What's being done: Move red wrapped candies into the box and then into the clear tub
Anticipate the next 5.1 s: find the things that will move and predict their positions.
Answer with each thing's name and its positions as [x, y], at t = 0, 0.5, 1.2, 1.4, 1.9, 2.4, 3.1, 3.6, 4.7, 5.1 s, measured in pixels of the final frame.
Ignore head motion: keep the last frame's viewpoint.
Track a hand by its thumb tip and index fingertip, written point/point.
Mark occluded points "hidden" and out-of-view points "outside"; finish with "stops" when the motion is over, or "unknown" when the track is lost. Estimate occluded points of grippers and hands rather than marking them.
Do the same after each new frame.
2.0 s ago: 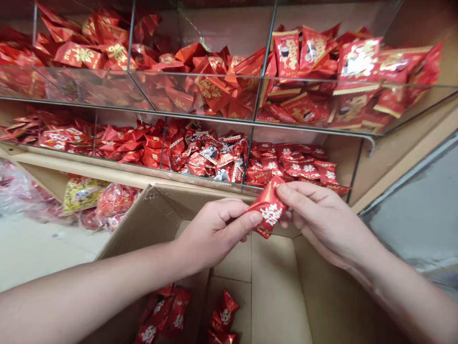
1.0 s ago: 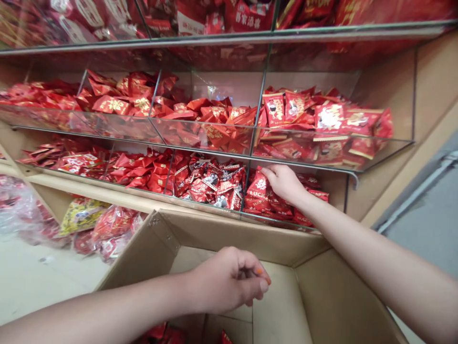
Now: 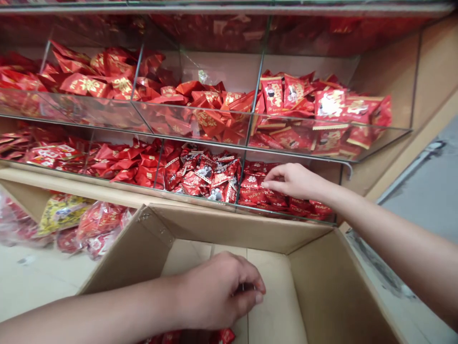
red wrapped candy with white lettering: [225, 336] [225, 336] [225, 336] [225, 336] [225, 336] [234, 287] [249, 209] [248, 208] [241, 208] [233, 215]
left hand: [260, 295]/[266, 302] [255, 189]/[253, 195] [270, 191]/[267, 188] [283, 197]/[279, 189] [285, 189]/[279, 186] [239, 209]/[239, 213] [243, 218]/[244, 206] [244, 198]/[239, 215] [256, 208]/[248, 190] [243, 220]/[238, 218]
right hand: [264, 184]/[265, 186] [288, 194]/[284, 197] [290, 195]/[285, 196] [291, 195]/[286, 195] [307, 197]/[303, 199] outside [250, 219]/[245, 200] [259, 194]/[262, 217] [253, 200]/[249, 225] [240, 225]/[262, 239]

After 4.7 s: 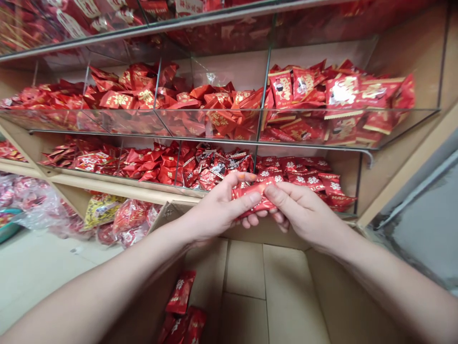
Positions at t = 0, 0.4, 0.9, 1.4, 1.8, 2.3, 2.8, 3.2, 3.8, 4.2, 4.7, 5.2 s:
red wrapped candy with white lettering: [255, 196] [248, 203] [280, 180] [275, 178] [272, 183] [270, 184] hidden hidden hidden hidden hidden hidden
left hand: [268, 194]/[261, 180] [257, 207]/[253, 205] [254, 188]/[255, 190] [255, 195]/[255, 198] [256, 198]/[257, 200] [253, 197]/[257, 200] [264, 183]/[261, 185] [264, 177]/[265, 177] [265, 181]/[263, 182] [256, 186]/[256, 186] [254, 188]/[253, 182] [255, 204]/[256, 205]
right hand: [265, 188]/[263, 211] [254, 211]/[275, 223] [285, 165]/[287, 169] [275, 167]/[276, 169] [270, 176]/[272, 179] [264, 180]/[270, 185] [278, 186]/[278, 185] [276, 188]/[278, 188] [281, 183]/[282, 184] [275, 205]/[276, 207] outside/[230, 340] unknown

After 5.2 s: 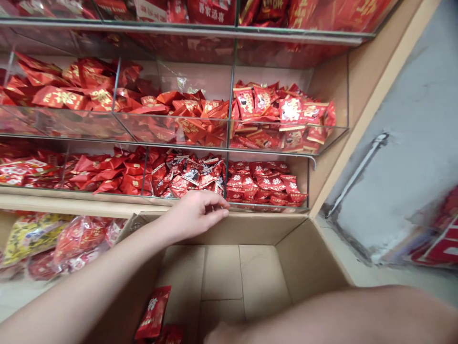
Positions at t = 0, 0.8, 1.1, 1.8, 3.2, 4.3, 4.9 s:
red wrapped candy with white lettering: hidden [232, 205] [240, 201] [238, 195] [231, 225] [246, 175] [246, 175]
left hand: [228, 210]/[229, 210] [231, 191]/[229, 202] [234, 196]/[234, 187] [239, 201]/[236, 200] [238, 229]/[242, 222] [229, 204]/[231, 205] [231, 213]/[234, 214]

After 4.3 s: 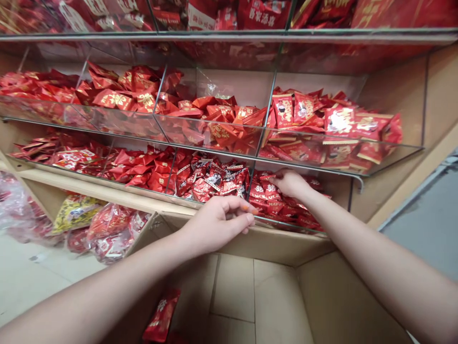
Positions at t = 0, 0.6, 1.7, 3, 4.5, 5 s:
red wrapped candy with white lettering: [270, 184] [270, 185] [289, 183] hidden hidden hidden
left hand: [256, 218]/[256, 219] [256, 228]/[259, 229] [277, 196]/[272, 193] unknown
right hand: [270, 178]/[274, 182] [274, 181]/[274, 181] [295, 172]/[297, 174] [277, 183]/[274, 187] [267, 188]/[255, 185] [262, 188]/[266, 190]

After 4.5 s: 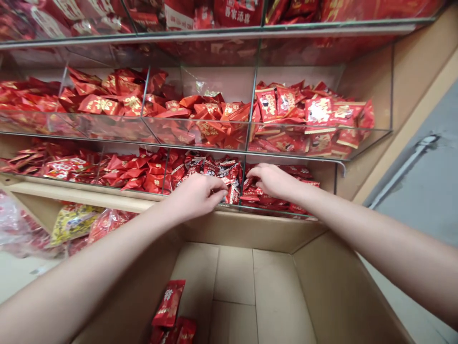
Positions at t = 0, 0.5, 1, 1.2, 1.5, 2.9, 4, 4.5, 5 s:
left hand: [225, 193]/[227, 195] [224, 204]/[225, 209] [226, 204]/[226, 211] [234, 197]/[240, 197] [250, 183]/[247, 186] [258, 187]/[262, 186] [233, 181]/[237, 178] [246, 200]/[240, 197] [241, 203]/[243, 195]
right hand: [259, 181]/[248, 179] [255, 181]/[258, 182] [250, 188]/[255, 191] [250, 190]/[251, 190] [267, 181]/[266, 181] [269, 180]/[268, 181] [251, 221]/[250, 224] outside outside

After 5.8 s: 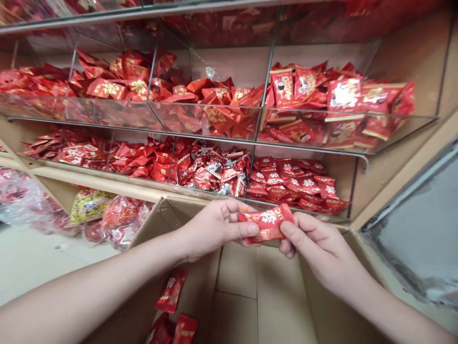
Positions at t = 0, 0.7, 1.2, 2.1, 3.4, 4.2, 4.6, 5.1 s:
red wrapped candy with white lettering: [266, 223] [265, 223] [273, 233] [264, 244] [259, 249] [263, 250] [266, 261] [271, 240]
left hand: [265, 230]/[259, 216] [267, 243]/[258, 258] [255, 208]/[265, 235] [261, 221]/[267, 229] [258, 227]/[264, 237] [266, 222]/[268, 236] [273, 238]/[272, 247] [281, 248]/[282, 245]
right hand: [281, 226]/[281, 246] [283, 222]/[284, 235] [295, 244]/[280, 240] [287, 250]/[282, 257] [275, 253]/[279, 271] [283, 265]/[294, 291] [264, 251]/[271, 265] [278, 232]/[283, 255]

